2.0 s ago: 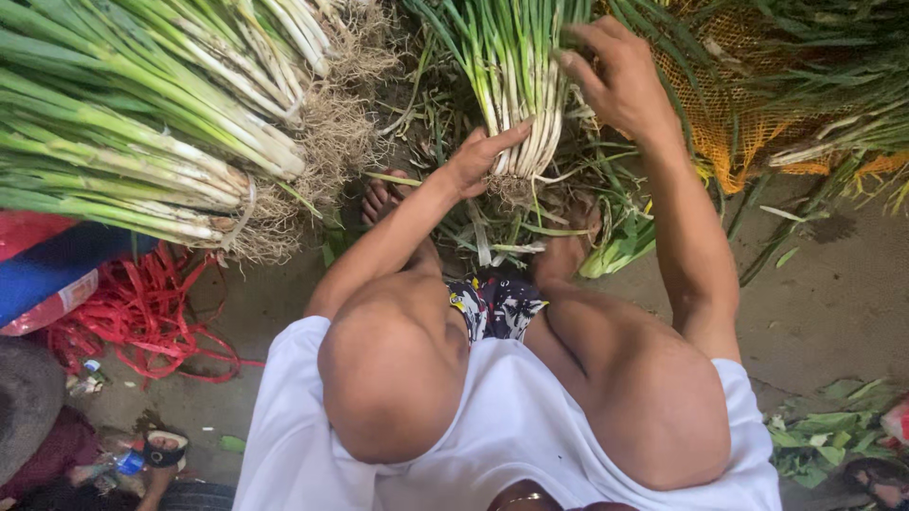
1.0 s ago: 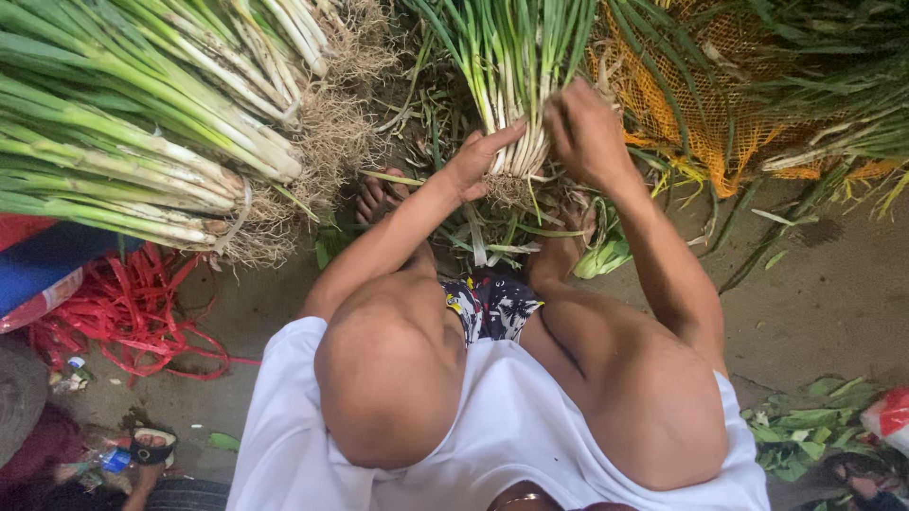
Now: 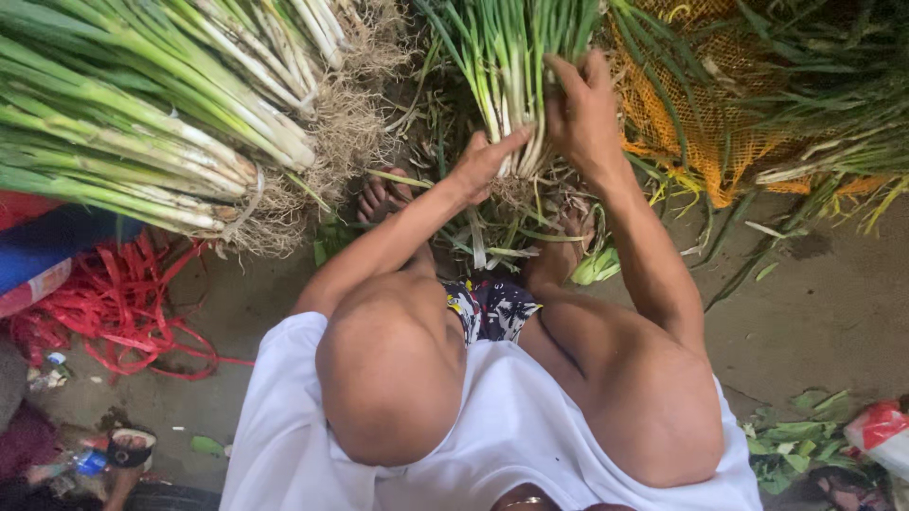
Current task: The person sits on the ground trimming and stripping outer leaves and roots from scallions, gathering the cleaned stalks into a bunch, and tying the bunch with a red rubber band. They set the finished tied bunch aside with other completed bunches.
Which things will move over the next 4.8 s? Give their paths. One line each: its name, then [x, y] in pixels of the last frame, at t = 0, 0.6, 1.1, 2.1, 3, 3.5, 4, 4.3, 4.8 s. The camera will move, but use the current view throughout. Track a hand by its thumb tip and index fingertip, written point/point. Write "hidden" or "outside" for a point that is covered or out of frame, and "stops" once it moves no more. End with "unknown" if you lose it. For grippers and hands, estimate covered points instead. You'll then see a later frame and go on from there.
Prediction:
large bunch of thin scallions: [517, 64] [506, 63] [510, 65] [501, 55] [515, 55] [520, 54] [528, 41] [536, 58] [548, 59]
left hand: [528, 128]/[538, 123] [532, 137]/[535, 127] [517, 114]/[525, 120] [516, 112]/[524, 107] [540, 134]/[541, 127] [527, 122]/[520, 122] [534, 137]/[537, 124] [533, 132]/[542, 119] [546, 157]/[553, 132]
right hand: [554, 93]/[550, 62] [532, 48]/[542, 12] [529, 73]/[539, 80] [526, 32]/outside [557, 19]/[552, 19] [518, 135]/[519, 134] [511, 67]/[509, 64] [731, 88]/[723, 66] [585, 111]/[653, 61]

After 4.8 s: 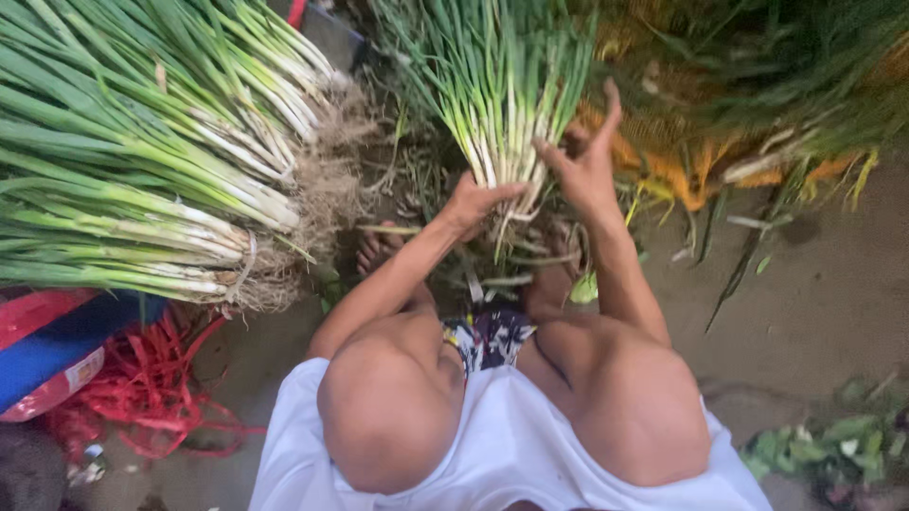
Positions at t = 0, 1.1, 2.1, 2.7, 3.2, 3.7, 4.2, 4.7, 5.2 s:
large bunch of thin scallions: [504, 102] [502, 117] [524, 86] outside outside [146, 74] [147, 63] [205, 85] [205, 85]
left hand: [520, 186]/[523, 163] [508, 195]/[511, 175] [536, 210]/[545, 192] [421, 180]/[402, 151] [219, 133]/[186, 127] [188, 49]/[182, 47] [201, 14]/[180, 1] outside outside
right hand: [542, 140]/[594, 87] [549, 115]/[547, 125] [517, 173]/[526, 139] [602, 70]/[612, 36] outside [284, 143]/[248, 62] [274, 160]/[250, 37] [198, 83]/outside [346, 108]/[307, 27]

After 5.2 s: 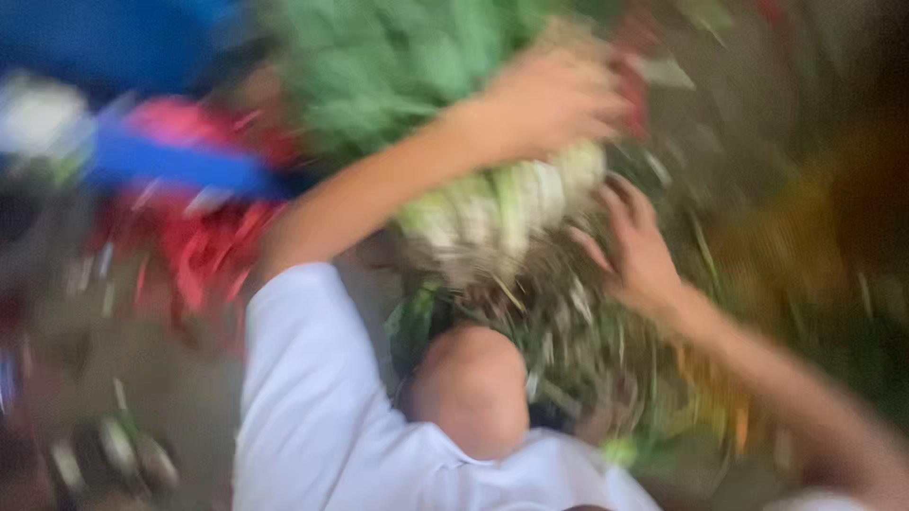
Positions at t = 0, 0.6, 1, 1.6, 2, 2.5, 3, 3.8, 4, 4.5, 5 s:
bunch of thick leafy scallions: hidden [844, 473] [845, 422] [786, 424] [719, 330] [712, 333] [640, 302] [648, 297] [656, 291] [656, 295] [660, 305]
left hand: [606, 133]/[625, 107] [653, 304]/[690, 276] [661, 372]/[683, 350] [585, 418]/[601, 392] [558, 417]/[570, 391] [603, 362]/[606, 344] [613, 338]/[614, 333] [623, 326]/[615, 318] [609, 322]/[611, 316] [615, 345]/[617, 325] [616, 349]/[611, 320]
right hand: [582, 242]/[604, 189] [742, 418]/[744, 402] outside [786, 414]/[769, 398] [636, 369]/[680, 360] [689, 375]/[694, 365] [635, 348]/[644, 342] [613, 389]/[609, 385] [679, 330]/[673, 320] [674, 326]/[685, 317] [651, 333]/[658, 339]

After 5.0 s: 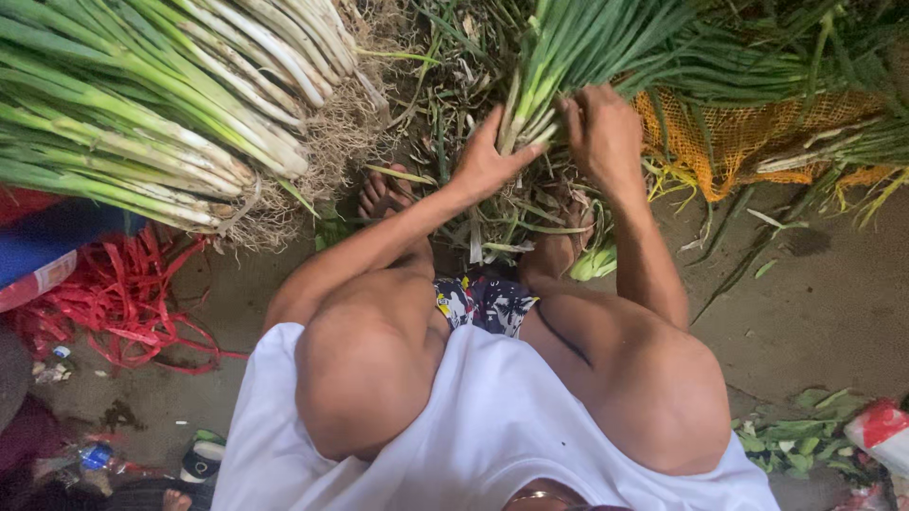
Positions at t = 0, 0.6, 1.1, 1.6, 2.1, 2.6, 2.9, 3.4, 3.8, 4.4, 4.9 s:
bunch of thick leafy scallions: [554, 64] [552, 73] [553, 69] [535, 62] [534, 83] [536, 89] [537, 81] [647, 11] outside outside outside
left hand: [537, 145]/[524, 111] [505, 100]/[516, 85] [514, 106]/[498, 92] [513, 94]/[506, 89] [493, 118]/[530, 150] [511, 135]/[514, 120] [502, 117]/[514, 117] [583, 151]/[585, 89] [285, 121]/[248, 62] [134, 64]/outside outside
right hand: [563, 104]/[575, 107] [497, 251]/[490, 244] [515, 164]/[517, 139] [487, 257]/[481, 254] [558, 124]/[570, 104] [533, 128]/[533, 125] [539, 198]/[537, 201] [598, 95]/[575, 88] outside [212, 69]/outside [160, 69]/outside

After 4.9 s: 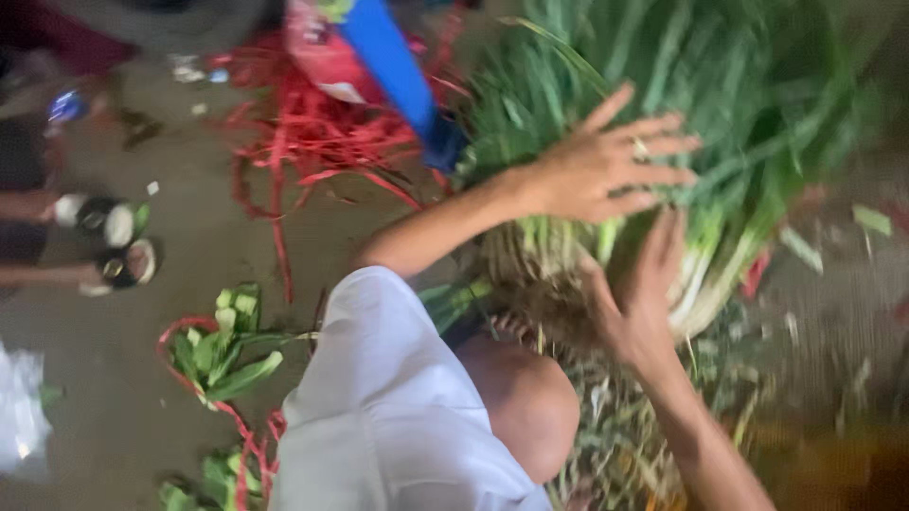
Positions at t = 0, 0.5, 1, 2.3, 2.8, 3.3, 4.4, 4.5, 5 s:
large bunch of thin scallions: [739, 213] [739, 213] [739, 213] [743, 320] [854, 378] outside [618, 301] [637, 320] hidden
left hand: [651, 200]/[689, 182] [677, 226]/[729, 172] [702, 307]/[735, 285] [638, 313]/[658, 298] [598, 284]/[614, 267] [569, 288]/[609, 265] [572, 249]/[602, 237] [568, 239]/[596, 226] [613, 352]/[649, 325]
right hand: [588, 266]/[672, 213] [793, 400]/[838, 383] outside [685, 333]/[721, 321] [831, 459]/[814, 399] outside [534, 327]/[596, 297] [562, 373]/[609, 347] outside

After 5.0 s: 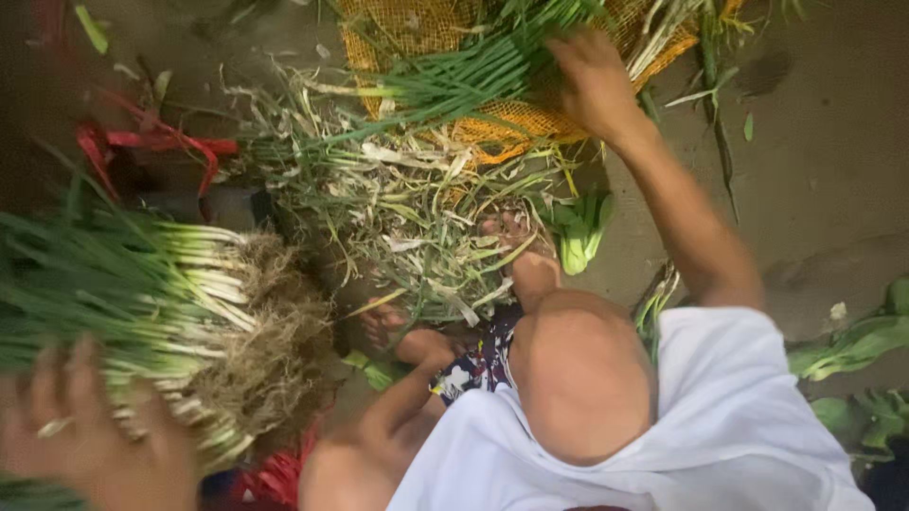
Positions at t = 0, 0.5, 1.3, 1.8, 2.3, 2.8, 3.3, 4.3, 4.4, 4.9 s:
small bunch of scallions: [511, 60] [388, 143] [399, 151] [401, 152] [396, 154] [386, 147] [367, 124] [363, 133] [356, 126] [303, 137]
left hand: [145, 384]/[104, 353] [464, 216]/[452, 180] [416, 168]/[455, 165] [430, 161]/[463, 163] [438, 157]/[456, 151] [421, 133]/[448, 134] [377, 103]/[402, 96] [404, 145]/[427, 131] [394, 137]/[422, 143] [348, 162]/[367, 145]
right hand: [575, 72]/[560, 33] [420, 137]/[408, 126] [441, 174]/[444, 161] [467, 177]/[474, 175] [474, 268]/[469, 259] [450, 171]/[454, 175] [463, 248]/[471, 245] [432, 161]/[429, 157] [444, 214]/[432, 208] outside

